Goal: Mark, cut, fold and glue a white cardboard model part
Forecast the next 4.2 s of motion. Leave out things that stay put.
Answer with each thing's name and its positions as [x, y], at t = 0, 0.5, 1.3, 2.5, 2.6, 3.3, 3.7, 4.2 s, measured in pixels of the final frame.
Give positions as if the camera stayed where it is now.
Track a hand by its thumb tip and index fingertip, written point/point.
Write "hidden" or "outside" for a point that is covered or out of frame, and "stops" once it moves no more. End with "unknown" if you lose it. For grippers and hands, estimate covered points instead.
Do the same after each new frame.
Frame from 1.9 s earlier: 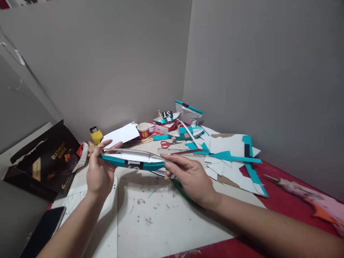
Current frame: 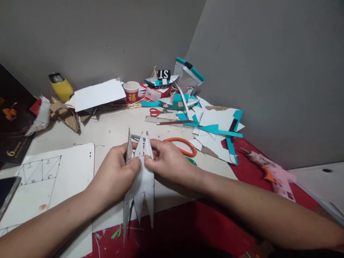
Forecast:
white cardboard cutout with pointed flaps: [140, 179] [138, 165] [139, 169] [146, 193] [148, 197] [150, 186] [139, 186] [143, 186]
left hand: [143, 158]/[151, 153] [136, 147]/[139, 138] [138, 157]/[146, 149] [128, 137]/[138, 140] [132, 139]/[141, 143] [144, 150]/[142, 146] [135, 144]/[141, 141] [131, 144]/[141, 140]
right hand: [146, 157]/[140, 156] [145, 156]/[144, 158] [143, 149]/[146, 154] [140, 153]/[135, 160] [139, 157]/[134, 162] [146, 147]/[144, 150] [143, 147]/[132, 147] [142, 147]/[143, 160]

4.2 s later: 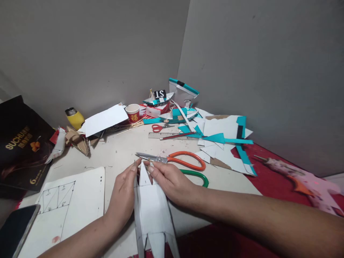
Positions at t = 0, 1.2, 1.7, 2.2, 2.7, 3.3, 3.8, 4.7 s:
white cardboard cutout with pointed flaps: [152, 209] [149, 217] [154, 211] [154, 211] [156, 214] [150, 205] [152, 208] [155, 211]
left hand: [137, 164]/[146, 159] [139, 175]/[147, 160] [144, 168]/[151, 156] [147, 168]/[151, 155] [146, 170]/[149, 155] [145, 170]/[146, 161] [145, 171]/[144, 152] [149, 172]/[148, 159]
right hand: [147, 167]/[149, 180] [140, 172]/[136, 179] [146, 168]/[142, 176] [148, 168]/[144, 177] [146, 170]/[138, 176] [143, 172]/[133, 171] [143, 172]/[133, 171] [146, 172]/[135, 172]

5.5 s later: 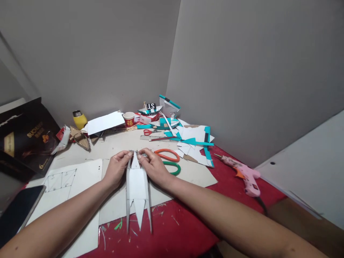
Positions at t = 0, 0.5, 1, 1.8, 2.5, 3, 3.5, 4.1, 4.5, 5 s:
large scissors with orange and green handles: [164, 158] [164, 158] [156, 158] [155, 139] stops
left hand: [132, 153]/[134, 151] [134, 153]/[136, 153] [132, 153]/[134, 154] [132, 151]/[134, 152] [135, 153]/[136, 154] [138, 161]/[138, 154] [138, 158]/[140, 155] [139, 158]/[141, 157] [144, 165]/[144, 161] [142, 167]/[142, 167]
right hand: [137, 156]/[139, 159] [140, 154]/[135, 155] [167, 165]/[159, 157] [142, 149]/[144, 158] [137, 159]/[132, 162] [140, 162]/[137, 167] [140, 161]/[137, 166] [139, 165]/[140, 167] [144, 161]/[141, 162] [147, 168]/[145, 168]

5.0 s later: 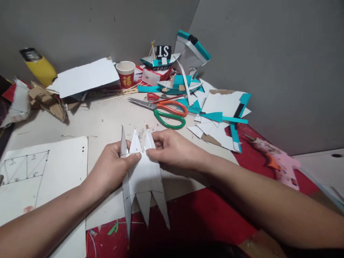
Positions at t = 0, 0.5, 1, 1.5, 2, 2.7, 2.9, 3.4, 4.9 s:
white cardboard cutout with pointed flaps: [143, 175] [141, 179] [139, 177] [139, 179] [136, 128] [124, 125] [125, 126] [139, 129] [123, 104]
left hand: [143, 155]/[143, 154] [147, 156]/[145, 155] [145, 154]/[143, 155] [142, 153]/[143, 156] [135, 144]/[127, 142] [146, 153]/[143, 138] [141, 145]/[139, 137] [126, 137]/[120, 145] [131, 135]/[131, 124]
right hand: [150, 154]/[148, 155] [146, 157]/[144, 160] [145, 155]/[146, 158] [144, 156]/[151, 160] [156, 116]/[160, 116] [137, 141]/[139, 120] [142, 143]/[128, 134] [184, 88]/[195, 51] [151, 126]/[153, 135]

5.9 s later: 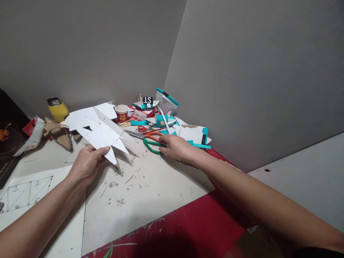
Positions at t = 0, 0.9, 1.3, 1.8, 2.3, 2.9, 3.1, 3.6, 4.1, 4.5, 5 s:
white cardboard cutout with pointed flaps: [105, 134] [80, 117] [74, 110] [72, 117] [77, 120] [79, 121] [80, 121] [83, 123] [79, 120] [84, 122] [87, 123]
large scissors with orange and green handles: [149, 138] [158, 157] [154, 186] [137, 190] [137, 188] [133, 192] [135, 191] [137, 191] [133, 196] [134, 194] [138, 195]
left hand: [113, 148]/[108, 146] [97, 135]/[97, 128] [89, 132]/[90, 131] [97, 136]/[96, 133] [100, 138]/[101, 135] [101, 139]/[104, 135] [103, 140]/[105, 134] [106, 143]/[108, 134] [104, 145]/[105, 136] [107, 146]/[108, 134] [108, 145]/[109, 136]
right hand: [161, 147]/[158, 144] [166, 159]/[162, 156] [160, 194]/[165, 189] [146, 190]/[156, 188] [145, 191]/[152, 190] [144, 194]/[154, 194] [145, 191]/[154, 192] [146, 192]/[157, 194] [145, 196]/[150, 194] [146, 196]/[149, 193] [145, 194]/[154, 195]

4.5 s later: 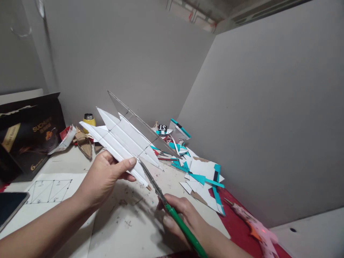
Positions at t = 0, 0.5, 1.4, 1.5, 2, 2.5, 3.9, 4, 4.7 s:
white cardboard cutout with pointed flaps: [125, 139] [127, 140] [126, 142] [127, 143] [129, 142] [131, 144] [137, 148] [136, 148] [144, 156]
large scissors with orange and green handles: [166, 204] [167, 207] [165, 209] [166, 209] [167, 209] [169, 211] [171, 201] [172, 202] [171, 197]
left hand: [140, 161]/[139, 152] [141, 161]/[139, 153] [142, 162]/[141, 155] [142, 162]/[141, 155] [142, 162]/[143, 153] [146, 164]/[142, 159] [149, 171]/[147, 163] [146, 168]/[146, 162] [154, 176]/[155, 172]
right hand: [161, 218]/[161, 217] [159, 216]/[167, 221] [157, 219]/[168, 224] [157, 219]/[168, 223] [161, 222]/[161, 221] [161, 220]/[169, 224] [165, 209]/[171, 206] [166, 208]/[171, 203] [163, 189]/[159, 183]

